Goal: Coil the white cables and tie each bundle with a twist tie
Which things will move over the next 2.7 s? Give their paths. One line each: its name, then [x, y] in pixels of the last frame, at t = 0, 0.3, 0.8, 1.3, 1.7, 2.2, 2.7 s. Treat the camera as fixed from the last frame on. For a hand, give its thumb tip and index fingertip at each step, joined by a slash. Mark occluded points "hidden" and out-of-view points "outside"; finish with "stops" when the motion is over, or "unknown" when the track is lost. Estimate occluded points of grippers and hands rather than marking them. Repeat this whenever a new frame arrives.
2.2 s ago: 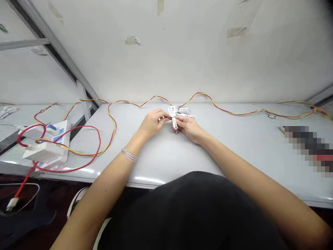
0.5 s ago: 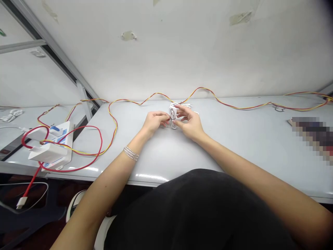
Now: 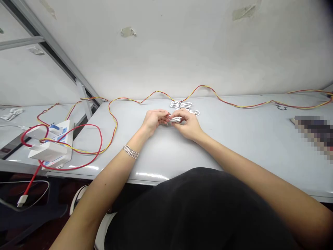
coiled white USB cable: [175, 119] [173, 120] [171, 120] [168, 122] [168, 125] stops
black twist tie: [170, 118] [168, 115] [162, 111] [159, 108] [161, 104] [169, 110] [172, 112]
left hand: [168, 114]/[169, 116] [165, 112]/[166, 114] [160, 108]/[159, 110] [153, 104]/[153, 106] [153, 103]/[154, 106] [164, 107]/[162, 111] [169, 111]/[167, 115]
right hand: [173, 123]/[169, 119] [167, 126]/[167, 121] [175, 125]/[169, 123] [176, 129]/[169, 129] [175, 128]/[170, 128] [169, 120]/[174, 118] [172, 119]/[176, 120]

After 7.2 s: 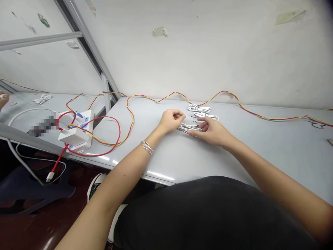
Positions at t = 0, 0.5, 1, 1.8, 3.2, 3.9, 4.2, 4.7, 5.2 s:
coiled white USB cable: [189, 128] [188, 130] [187, 131] [190, 133] [186, 117] [188, 124] [188, 125] [188, 122] [190, 121]
black twist tie: [189, 117] [189, 115] [190, 115] [200, 112] [193, 117] [188, 117] stops
left hand: [185, 116]/[185, 118] [184, 115]/[184, 118] [187, 116]/[186, 118] [185, 134]/[189, 135] [187, 119]/[188, 120] [188, 128]/[191, 125] [188, 128]/[191, 125] [190, 125]/[190, 121] [192, 125]/[188, 118]
right hand: [186, 132]/[196, 122] [185, 135]/[190, 128] [192, 119]/[191, 120] [203, 118]/[200, 118] [195, 123]/[192, 117] [192, 128]/[188, 124] [192, 128]/[189, 125] [187, 126]/[189, 125] [187, 127]/[190, 124]

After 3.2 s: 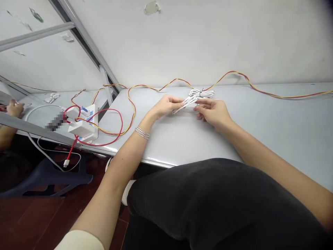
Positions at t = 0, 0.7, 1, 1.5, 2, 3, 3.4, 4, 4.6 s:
coiled white USB cable: [186, 103] [189, 111] [189, 111] [189, 109] [191, 107] [190, 107] [190, 108] [193, 106] [195, 105]
black twist tie: [195, 103] [189, 103] [188, 103] [190, 102] [190, 103] [190, 106] [190, 106] [193, 111] [192, 109]
left hand: [188, 105]/[189, 106] [189, 114]/[193, 112] [189, 114]/[193, 111] [191, 111]/[192, 107] [193, 111]/[190, 104] [192, 102]/[192, 106] [194, 104]/[187, 106] [194, 111]/[192, 105] [195, 109]/[191, 106]
right hand: [196, 109]/[193, 102] [194, 115]/[189, 110] [193, 114]/[190, 112] [188, 113]/[191, 111] [188, 114]/[191, 110] [190, 108]/[190, 109] [189, 110]/[191, 108] [189, 106]/[192, 106] [190, 106]/[193, 102]

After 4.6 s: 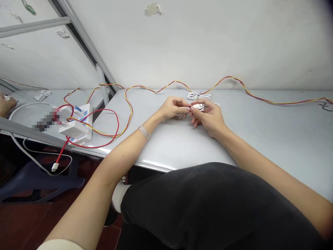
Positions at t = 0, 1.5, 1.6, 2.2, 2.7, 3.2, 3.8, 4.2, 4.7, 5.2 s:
coiled white USB cable: [194, 108] [193, 101] [193, 101] [192, 102] [193, 103] [193, 103] [194, 103] [192, 98] stops
black twist tie: [190, 112] hidden hidden [192, 104] [192, 104] [194, 104] [194, 104] [192, 100] stops
left hand: [193, 112]/[189, 109] [200, 105]/[188, 103] [200, 105]/[189, 103] [195, 107]/[188, 104] [191, 106]/[188, 104] [193, 106]/[189, 104] [195, 108]/[190, 105] [196, 102]/[189, 100] [200, 101]/[190, 99] [199, 100]/[190, 99]
right hand: [189, 109]/[191, 105] [185, 111]/[189, 115] [186, 111]/[189, 116] [189, 112]/[194, 115] [187, 111]/[191, 113] [190, 111]/[190, 112] [190, 113]/[193, 114] [193, 106]/[191, 110] [194, 108]/[193, 108] [190, 106]/[193, 107]

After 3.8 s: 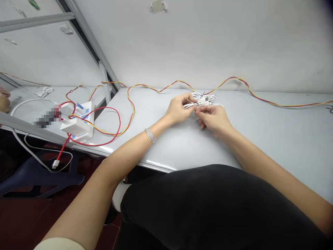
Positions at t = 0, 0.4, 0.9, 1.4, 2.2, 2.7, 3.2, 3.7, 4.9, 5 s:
coiled white USB cable: [198, 103] [195, 98] [199, 97] [198, 97] [196, 96] [197, 97] [197, 98] [195, 98] [197, 105] [197, 105]
black twist tie: [197, 104] [195, 100] [197, 99] [196, 99] [195, 98] [195, 99] [196, 100] [196, 101] [197, 107] [196, 107]
left hand: [198, 108]/[193, 105] [200, 102]/[193, 100] [204, 101]/[194, 99] [203, 100]/[194, 99] [203, 99]/[192, 98] [203, 101]/[191, 99] [203, 102]/[192, 99] [203, 101]/[191, 100] [199, 108]/[195, 107] [198, 108]/[196, 106]
right hand: [193, 113]/[196, 115] [197, 106]/[194, 110] [197, 108]/[197, 108] [194, 106]/[197, 107] [194, 108]/[194, 106] [192, 110]/[197, 109] [196, 110]/[199, 110] [199, 109]/[199, 109] [193, 113]/[195, 118] [191, 112]/[196, 118]

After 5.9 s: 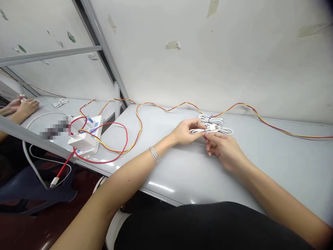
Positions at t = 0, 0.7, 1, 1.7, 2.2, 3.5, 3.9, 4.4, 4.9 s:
left hand: [208, 135]/[204, 132] [211, 136]/[205, 132] [208, 136]/[204, 132] [205, 132]/[206, 132] [202, 130]/[204, 130] [207, 136]/[204, 137] [206, 135]/[205, 136] [212, 130]/[204, 132] [206, 140]/[201, 130]

